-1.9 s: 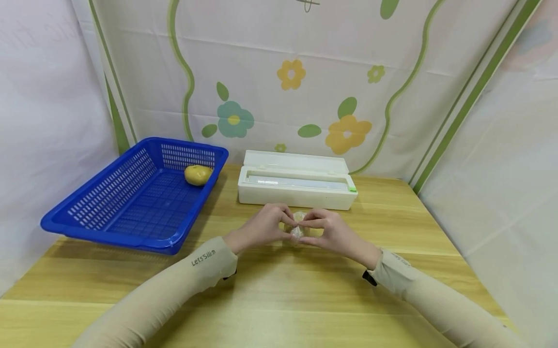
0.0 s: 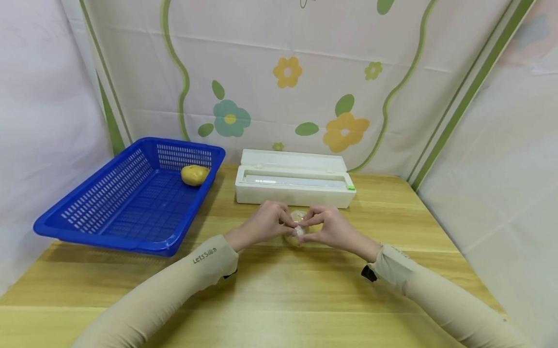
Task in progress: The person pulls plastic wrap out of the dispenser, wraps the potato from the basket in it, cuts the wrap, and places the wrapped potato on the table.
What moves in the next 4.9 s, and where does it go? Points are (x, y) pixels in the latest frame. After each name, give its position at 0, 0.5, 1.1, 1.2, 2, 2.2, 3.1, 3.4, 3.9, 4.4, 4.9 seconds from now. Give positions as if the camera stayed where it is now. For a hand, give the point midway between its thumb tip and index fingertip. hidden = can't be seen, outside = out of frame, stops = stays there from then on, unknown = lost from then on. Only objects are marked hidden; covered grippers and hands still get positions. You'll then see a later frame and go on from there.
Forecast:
yellow potato: (298, 228) (298, 228) (297, 229) (296, 229) (296, 214) (297, 215) (297, 237) stops
left hand: (297, 233) (298, 230) (297, 230) (297, 230) (295, 215) (298, 215) (293, 231) (295, 217) (299, 241) stops
right hand: (299, 236) (298, 230) (298, 225) (298, 224) (295, 219) (295, 221) (301, 231) (299, 220) (300, 235) stops

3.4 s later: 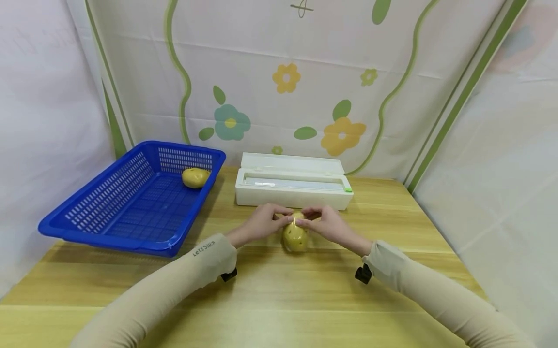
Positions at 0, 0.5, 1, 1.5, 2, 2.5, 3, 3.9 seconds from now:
yellow potato: (295, 234) (296, 234) (298, 235) (297, 235) (298, 233) (297, 234) (305, 229) (332, 228)
left hand: (294, 218) (298, 241) (299, 239) (298, 239) (299, 238) (294, 235) (292, 232) (287, 233)
right hand: (298, 221) (299, 235) (301, 237) (301, 237) (300, 236) (298, 237) (308, 231) (335, 231)

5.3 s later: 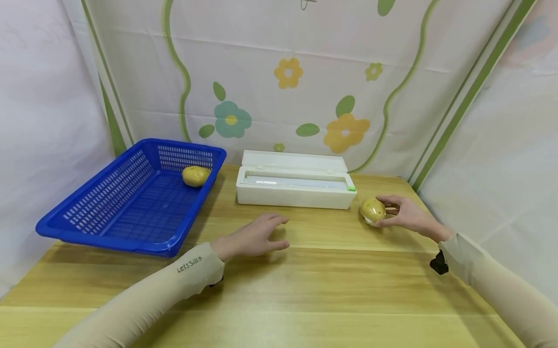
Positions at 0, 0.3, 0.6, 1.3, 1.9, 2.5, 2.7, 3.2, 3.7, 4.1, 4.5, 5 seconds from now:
right hand: (379, 210) (379, 211) (381, 210) (380, 210) (380, 209) (361, 184) (353, 184) (346, 188) (344, 189) (343, 189) (344, 187) (345, 184)

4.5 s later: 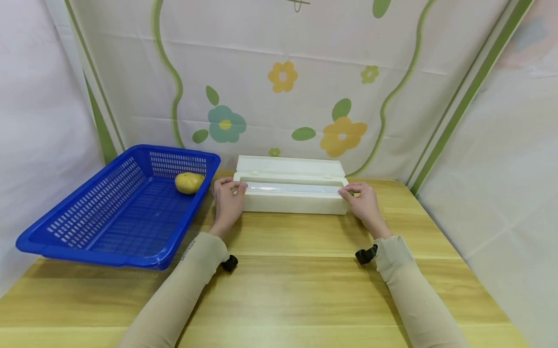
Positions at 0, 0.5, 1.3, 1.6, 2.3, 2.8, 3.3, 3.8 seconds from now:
clear plastic wrap sheet: (292, 189) (293, 189) (295, 181) (296, 176) (299, 164) (301, 155) (303, 148) (302, 141)
left hand: (244, 185) (244, 181) (241, 164) (241, 155) (241, 129) (238, 114) (237, 97) (232, 85)
right hand: (341, 192) (343, 188) (348, 175) (351, 165) (366, 142) (373, 124) (380, 107) (387, 92)

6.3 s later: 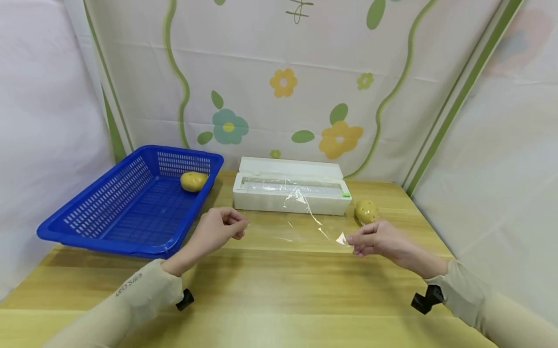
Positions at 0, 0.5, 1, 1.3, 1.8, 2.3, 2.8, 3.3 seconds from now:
clear plastic wrap sheet: (296, 213) (296, 230) (296, 230) stops
left hand: (244, 226) (249, 262) (245, 269) (242, 269) (240, 271) (242, 261) (280, 181) (246, 126)
right hand: (351, 246) (351, 268) (348, 270) (350, 277) stops

